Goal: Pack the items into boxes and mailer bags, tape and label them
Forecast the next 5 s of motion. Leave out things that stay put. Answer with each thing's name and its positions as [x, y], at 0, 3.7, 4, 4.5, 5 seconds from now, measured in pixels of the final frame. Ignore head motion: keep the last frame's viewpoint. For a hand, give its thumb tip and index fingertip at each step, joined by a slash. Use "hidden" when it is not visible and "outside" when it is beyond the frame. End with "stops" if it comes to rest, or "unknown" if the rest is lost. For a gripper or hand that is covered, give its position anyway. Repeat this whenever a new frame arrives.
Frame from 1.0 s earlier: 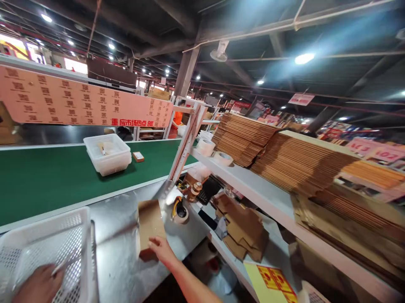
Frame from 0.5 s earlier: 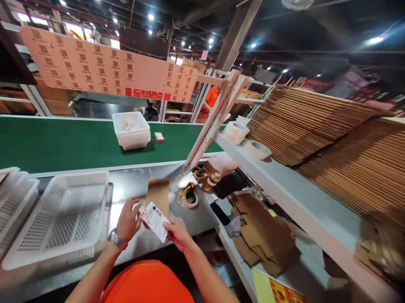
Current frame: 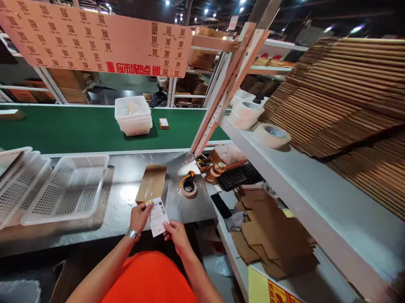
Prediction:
brown cardboard box: [151, 185] [151, 185] [151, 185] [139, 188] [145, 191]
white shipping label: hidden [162, 199] [155, 193] [140, 187] [146, 188]

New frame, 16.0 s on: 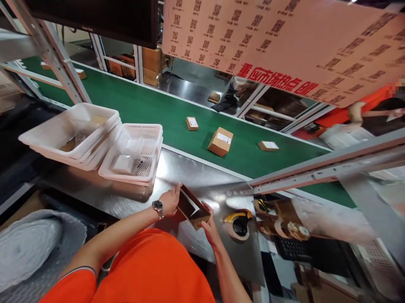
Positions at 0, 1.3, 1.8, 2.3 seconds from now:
folding cardboard carton: [192, 207] [186, 202] stops
left hand: [175, 208]/[181, 183] [180, 207]/[170, 205] [183, 198]/[176, 182] [177, 189]/[176, 184]
right hand: [199, 221]/[202, 203] [192, 202]/[194, 199] [204, 194]/[194, 195] [193, 202]/[196, 196]

